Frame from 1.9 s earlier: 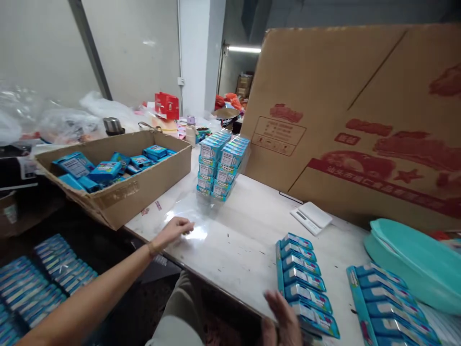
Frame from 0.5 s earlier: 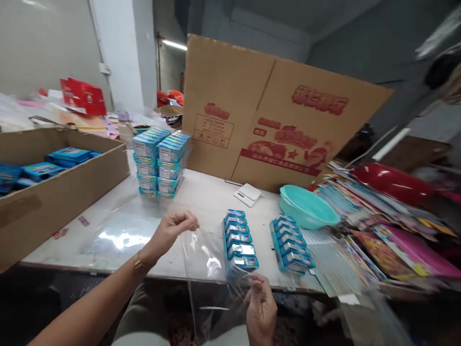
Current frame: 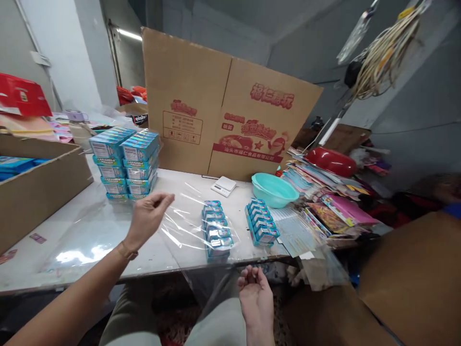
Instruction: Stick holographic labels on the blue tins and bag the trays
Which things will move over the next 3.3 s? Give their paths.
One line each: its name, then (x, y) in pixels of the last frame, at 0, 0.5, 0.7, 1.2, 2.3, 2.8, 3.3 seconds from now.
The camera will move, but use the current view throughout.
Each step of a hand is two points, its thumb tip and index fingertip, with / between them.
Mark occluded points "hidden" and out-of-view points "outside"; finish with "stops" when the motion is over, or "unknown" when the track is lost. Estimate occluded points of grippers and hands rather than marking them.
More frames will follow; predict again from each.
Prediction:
tray of blue tins: (216, 231) (216, 231) (216, 231) (216, 231) (216, 231) (216, 231) (206, 225)
clear plastic bag: (198, 245) (186, 266) (184, 269) (181, 275) (227, 306) (227, 299) (207, 219)
left hand: (177, 200)/(176, 205) (178, 195)/(173, 202) (177, 198)/(172, 203) (182, 198)/(186, 191) (221, 262)/(223, 269) (216, 245)/(209, 258) (193, 218)/(190, 226)
right hand: (261, 266)/(250, 271) (245, 276)/(224, 266) (251, 284)/(228, 277) (245, 276)/(232, 288) (247, 248)/(245, 257) unknown

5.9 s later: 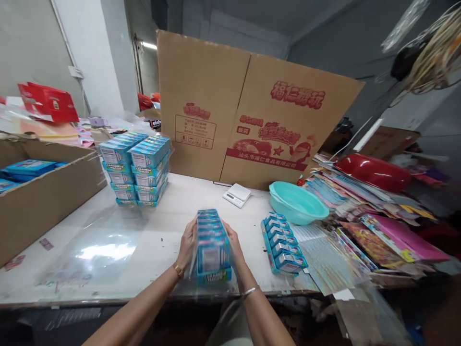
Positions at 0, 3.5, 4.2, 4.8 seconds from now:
tray of blue tins: (212, 245) (119, 128) stops
tray of blue tins: (283, 244) (280, 243) (236, 246) (236, 246)
clear plastic bag: (212, 254) (119, 128) stops
clear plastic bag: hidden (121, 248) (155, 255) (151, 284)
left hand: (202, 228)/(200, 220) (146, 259)/(135, 276) (178, 271)/(175, 276) (152, 244)/(156, 239)
right hand: (218, 225)/(215, 222) (266, 258)/(306, 264) (210, 295)/(210, 289) (182, 275)/(190, 257)

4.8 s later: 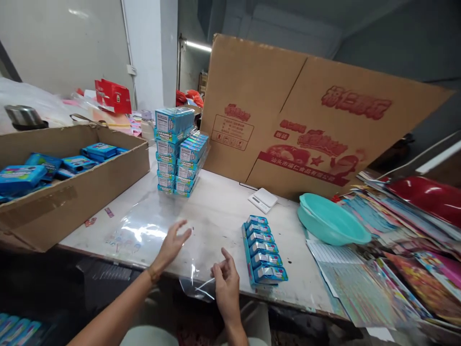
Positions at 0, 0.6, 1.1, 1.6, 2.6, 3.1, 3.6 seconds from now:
tray of blue tins: (263, 252) (263, 252) (263, 252) (263, 252) (263, 252) (263, 252) (260, 269)
clear plastic bag: (189, 261) (241, 270) (266, 284) (286, 342) outside (277, 343) outside
left hand: (191, 228)/(191, 224) (223, 225)/(220, 226) (251, 225)/(246, 237) (270, 228)/(260, 239) (274, 287)/(284, 288) (269, 263)/(258, 273) (245, 285)/(237, 302)
right hand: (216, 261)/(221, 247) (286, 286)/(273, 293) (304, 311)/(299, 302) outside (315, 292)/(308, 300) (289, 268)/(285, 272) (280, 303)/(270, 310)

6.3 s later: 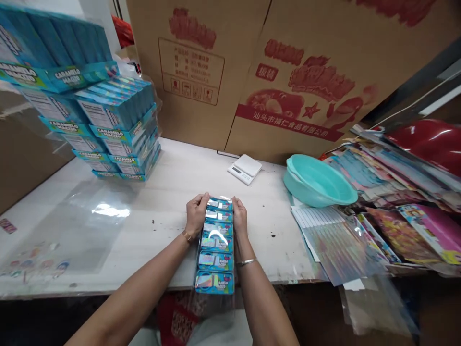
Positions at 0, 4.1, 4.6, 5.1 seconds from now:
stack of clear plastic bags: (76, 231) (294, 236) (327, 236) (323, 246)
left hand: (210, 193)/(213, 202) (299, 241)/(291, 240) unknown
right hand: (233, 196)/(228, 204) (320, 244)/(319, 246) (445, 317)/(444, 322) (379, 273)/(372, 275)

